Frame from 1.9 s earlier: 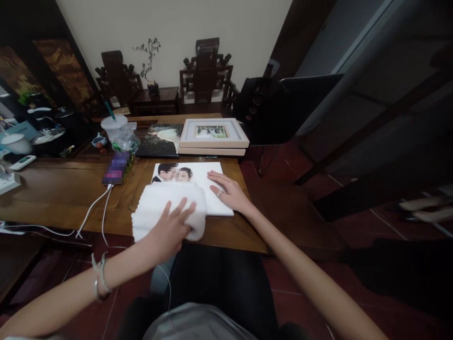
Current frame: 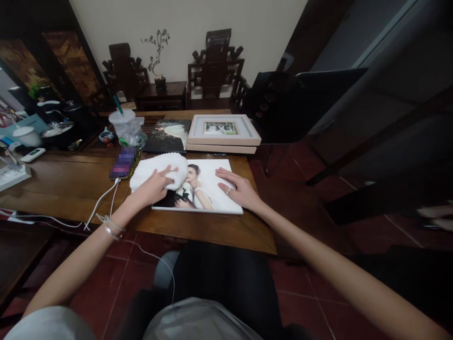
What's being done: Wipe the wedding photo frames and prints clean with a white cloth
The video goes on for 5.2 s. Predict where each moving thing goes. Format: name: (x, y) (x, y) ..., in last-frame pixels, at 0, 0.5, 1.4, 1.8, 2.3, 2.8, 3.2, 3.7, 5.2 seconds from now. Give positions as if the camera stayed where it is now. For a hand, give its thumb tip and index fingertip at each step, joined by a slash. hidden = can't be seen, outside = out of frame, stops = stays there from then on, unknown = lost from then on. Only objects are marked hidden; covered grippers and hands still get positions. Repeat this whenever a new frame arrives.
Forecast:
white cloth: (159, 172) (159, 207) (153, 200) (159, 179) (164, 176) (176, 184) (180, 168) (184, 196) (190, 172)
left hand: (161, 187)/(171, 191) (158, 231)/(174, 234) (153, 222)/(170, 222) (163, 191)/(173, 198) (169, 189)/(180, 191) (183, 197)/(194, 200) (190, 180)/(200, 178) (194, 214)/(205, 212) (200, 183)/(211, 181)

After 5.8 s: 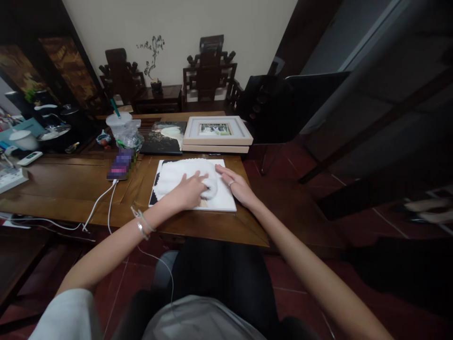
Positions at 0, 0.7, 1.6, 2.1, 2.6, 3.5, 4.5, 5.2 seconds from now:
white cloth: (185, 180) (189, 212) (181, 162) (176, 193) (184, 164) (182, 159) (183, 174) (181, 210)
left hand: (195, 196)/(205, 196) (204, 226)/(210, 226) (191, 170)/(195, 171) (183, 206)/(191, 211) (190, 173)/(204, 174) (191, 164)/(198, 166) (189, 184)/(201, 186) (188, 234)/(199, 231)
right hand: (221, 174)/(212, 168) (216, 181)/(208, 174) stops

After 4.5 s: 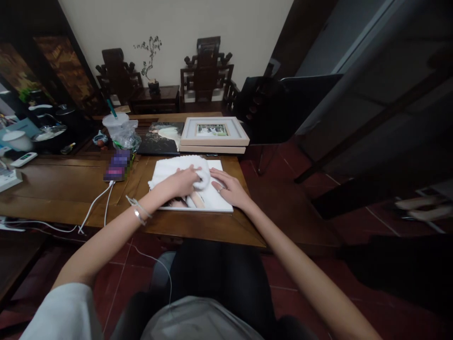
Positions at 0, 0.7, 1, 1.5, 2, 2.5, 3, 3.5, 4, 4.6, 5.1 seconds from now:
white cloth: (180, 175) (178, 211) (171, 172) (168, 184) (159, 174) (152, 164) (160, 206) (159, 164) (166, 206) (181, 166) (180, 193)
left hand: (186, 185)/(198, 187) (186, 235)/(196, 232) (176, 186)/(188, 188) (171, 200)/(185, 202) unknown

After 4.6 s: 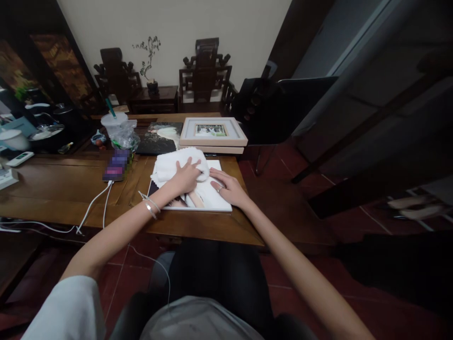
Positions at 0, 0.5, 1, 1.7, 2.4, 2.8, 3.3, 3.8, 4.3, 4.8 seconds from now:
white cloth: (180, 166) (180, 192) (180, 164) (180, 184) (192, 212) (185, 166) (182, 161) (180, 205) (180, 161) (180, 202)
left hand: (189, 178)/(202, 174) (188, 210)/(201, 207) (189, 172)/(198, 171) (187, 196)/(199, 195) (206, 235)/(218, 231) (194, 172)/(199, 175) (187, 169)/(192, 172) (188, 225)/(200, 224) (191, 165)/(197, 167) (193, 220)/(200, 215)

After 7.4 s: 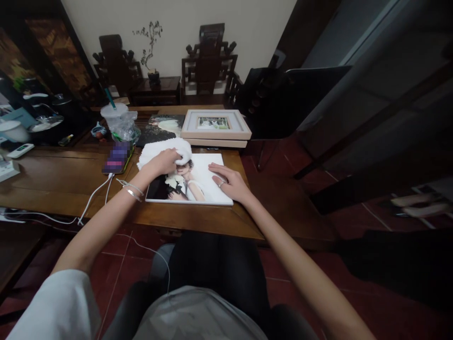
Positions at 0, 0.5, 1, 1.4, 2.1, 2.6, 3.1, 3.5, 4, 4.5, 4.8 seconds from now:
white cloth: (164, 155) (167, 197) (156, 156) (147, 199) (158, 161) (164, 187) (181, 166) (181, 197) (201, 189) (169, 173) (202, 157)
left hand: (172, 164)/(179, 165) (168, 219)/(180, 221) (161, 166)/(169, 167) (147, 223)/(161, 226) (164, 176)/(175, 176) (171, 206)/(184, 205) (192, 180)/(203, 176) (192, 216)/(201, 213) (210, 209)/(221, 208) (181, 183)/(188, 183) (211, 164)/(215, 166)
right hand: (213, 177)/(206, 170) (213, 177)/(205, 170) (213, 177)/(205, 170) (213, 177)/(205, 170) (213, 177)/(206, 170) (213, 177)/(205, 171) (214, 177)/(205, 170) (214, 176)/(206, 170) (223, 168)/(213, 162) (212, 178)/(205, 173) (213, 177)/(206, 173)

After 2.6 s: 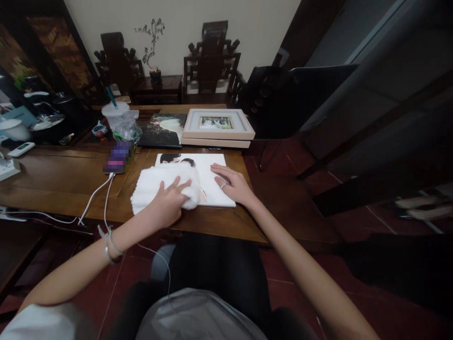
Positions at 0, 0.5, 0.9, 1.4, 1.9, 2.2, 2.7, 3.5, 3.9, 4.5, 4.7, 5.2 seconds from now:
white cloth: (166, 187) (183, 166) (183, 198) (203, 190) (170, 173) (205, 158) (176, 161) (183, 158) (179, 198) (182, 159) (182, 168) (181, 180)
left hand: (173, 207)/(186, 206) (194, 181)/(205, 177) (194, 217)/(203, 214) (213, 211)/(224, 210) (183, 184)/(190, 184) (214, 164)/(218, 167) (187, 169)/(192, 172) (198, 172)/(203, 165) (193, 218)/(200, 214) (197, 168)/(203, 166) (197, 181)/(203, 177) (195, 195)/(202, 193)
right hand: (216, 178)/(207, 171) (216, 178)/(207, 171) (217, 176)/(208, 170) (226, 169)/(215, 162) (214, 179)/(207, 173) stops

